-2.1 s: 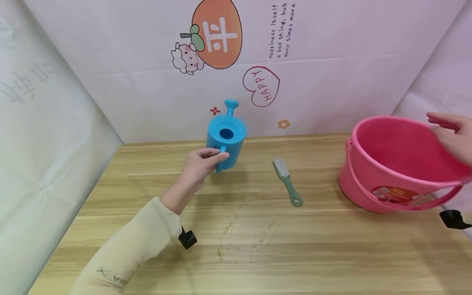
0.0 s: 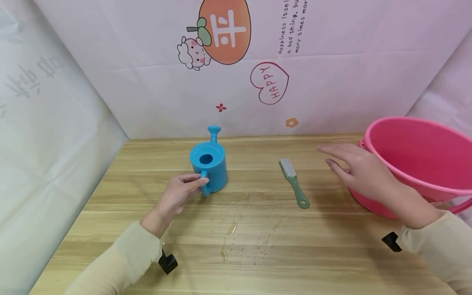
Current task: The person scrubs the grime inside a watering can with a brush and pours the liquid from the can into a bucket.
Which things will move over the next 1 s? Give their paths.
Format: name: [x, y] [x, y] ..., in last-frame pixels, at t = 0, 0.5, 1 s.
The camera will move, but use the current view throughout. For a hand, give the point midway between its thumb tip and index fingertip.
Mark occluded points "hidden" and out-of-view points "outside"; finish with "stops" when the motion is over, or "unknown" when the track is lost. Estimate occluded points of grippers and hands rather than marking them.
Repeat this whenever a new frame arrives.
right hand: [327, 157] [318, 164] [311, 170]

